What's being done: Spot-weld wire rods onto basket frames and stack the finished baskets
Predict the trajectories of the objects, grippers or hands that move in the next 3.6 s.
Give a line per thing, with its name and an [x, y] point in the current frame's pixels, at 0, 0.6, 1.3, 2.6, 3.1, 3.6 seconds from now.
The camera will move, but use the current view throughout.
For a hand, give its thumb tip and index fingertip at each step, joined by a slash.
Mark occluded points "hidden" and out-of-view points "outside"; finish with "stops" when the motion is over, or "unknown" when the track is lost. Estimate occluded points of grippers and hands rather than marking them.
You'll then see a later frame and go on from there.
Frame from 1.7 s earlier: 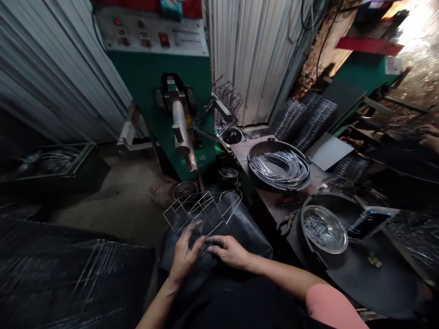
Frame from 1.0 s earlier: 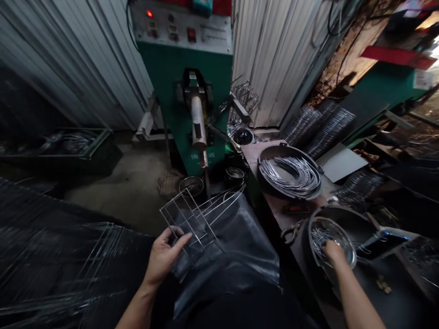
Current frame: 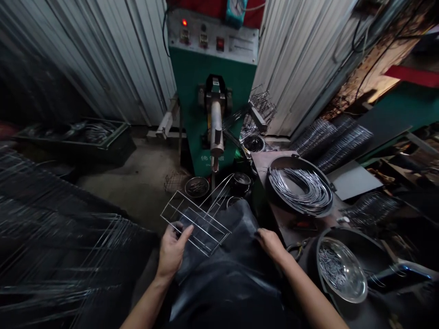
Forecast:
wire basket frame with curved hooks: [196, 223] [198, 218] [197, 202] [195, 197] [192, 194] [190, 192]
short metal pin: [257, 233] [225, 188] [221, 175] [220, 171] stops
left hand: [191, 225]/[184, 226] [194, 221]/[186, 223] [192, 202]/[185, 205] [191, 194]/[183, 197] [189, 192]/[180, 196] [186, 187]/[177, 190]
right hand: [255, 234]/[256, 238] [225, 188]/[225, 196] [220, 174]/[221, 180] [223, 172]/[221, 171] [222, 171]/[221, 170] [219, 168]/[219, 167]

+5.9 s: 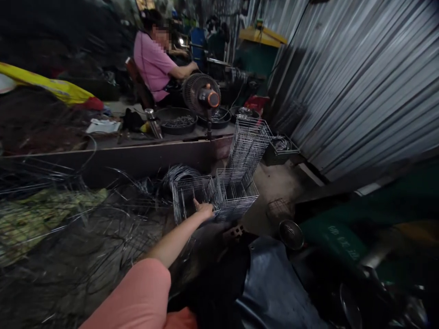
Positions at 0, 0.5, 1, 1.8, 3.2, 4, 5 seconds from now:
rectangular wire basket frame: hidden [192, 191] [180, 193] [331, 295] outside [361, 328] [353, 321]
left hand: [215, 213]/[213, 210] [200, 188]/[199, 188] [203, 183]/[207, 176] [289, 233]/[290, 230] [315, 282]/[324, 277] [307, 268]/[319, 274] [320, 295]/[323, 274]

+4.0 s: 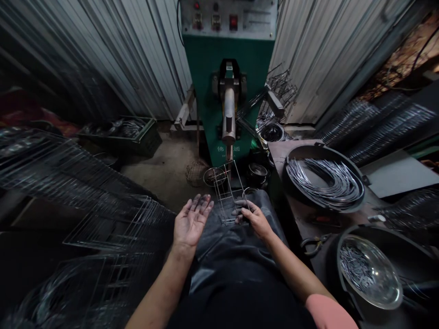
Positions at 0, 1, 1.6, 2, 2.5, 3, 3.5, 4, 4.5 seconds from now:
left hand: [192, 202]/[199, 196] [206, 206]/[198, 194] [201, 203]/[195, 196] [199, 203]/[195, 196] [203, 206]/[197, 197] [195, 205]/[195, 197] [203, 209]/[194, 191] [206, 207]/[191, 190] [201, 205]/[193, 195]

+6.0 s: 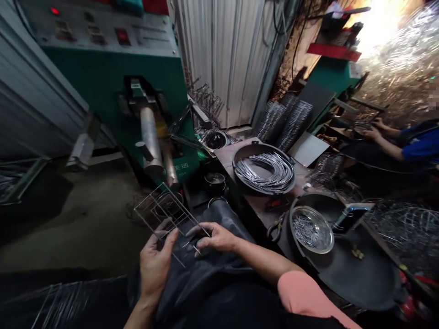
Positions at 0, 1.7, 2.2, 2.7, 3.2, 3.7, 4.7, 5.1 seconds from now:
rectangular wire basket frame: [170, 222] hidden hidden [157, 226] [158, 218] [162, 207] [160, 200] [161, 200]
curved wire rod: hidden hidden [254, 155] [279, 140] [194, 189] [189, 182] [187, 176] [186, 176]
right hand: [195, 247]/[182, 237] [249, 174]/[250, 174] [260, 165]/[257, 162] [285, 142]/[281, 142] [199, 186]/[198, 186] [191, 180]/[191, 182] [189, 174]/[189, 177] [189, 174]/[189, 177]

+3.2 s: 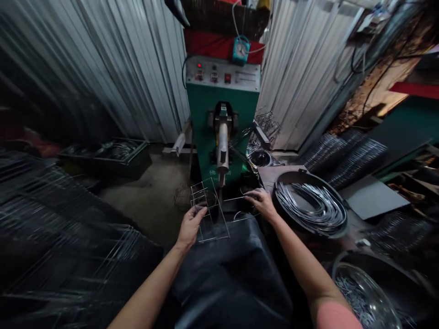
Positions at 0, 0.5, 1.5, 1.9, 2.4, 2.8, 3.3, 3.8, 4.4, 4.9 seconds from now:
rectangular wire basket frame: [209, 211] [213, 203] [213, 197] stops
curved wire rod: [240, 197] [236, 190] [235, 184] [234, 184] [235, 184] [237, 184] [237, 186] [237, 185] [238, 190] [238, 189]
left hand: [208, 208]/[207, 207] [210, 199]/[210, 198] [211, 191]/[211, 192] stops
right hand: [245, 197]/[243, 196] [238, 189]/[237, 191] [237, 183]/[236, 186] [237, 183]/[237, 186] [239, 182]/[238, 184] [242, 182]/[241, 184] [242, 183]/[241, 186] [242, 184]/[242, 186] [254, 193]/[252, 192] [248, 194]/[247, 195]

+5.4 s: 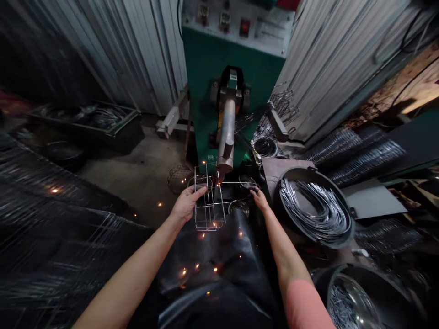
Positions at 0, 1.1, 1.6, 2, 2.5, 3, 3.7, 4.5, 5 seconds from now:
rectangular wire basket frame: [209, 198] [200, 225] [195, 225] [191, 225] [185, 225] [187, 225] [192, 212] [199, 206] [205, 197]
curved wire rod: [239, 183] [236, 210] [232, 207] [229, 205] [225, 202] [226, 204] [228, 192] [231, 189] [231, 183]
curved wire rod: hidden hidden hidden hidden hidden [316, 200] [300, 193] [234, 196] [235, 190]
left hand: [209, 187]/[207, 186] [197, 223]/[194, 223] unknown
right hand: [250, 189]/[248, 188] [335, 304]/[337, 311] [337, 309]/[336, 308] [313, 227]/[312, 223] [304, 217]/[301, 215] [318, 204]/[315, 202] [307, 204]/[297, 199] [244, 195]/[240, 195] [244, 189]/[241, 189]

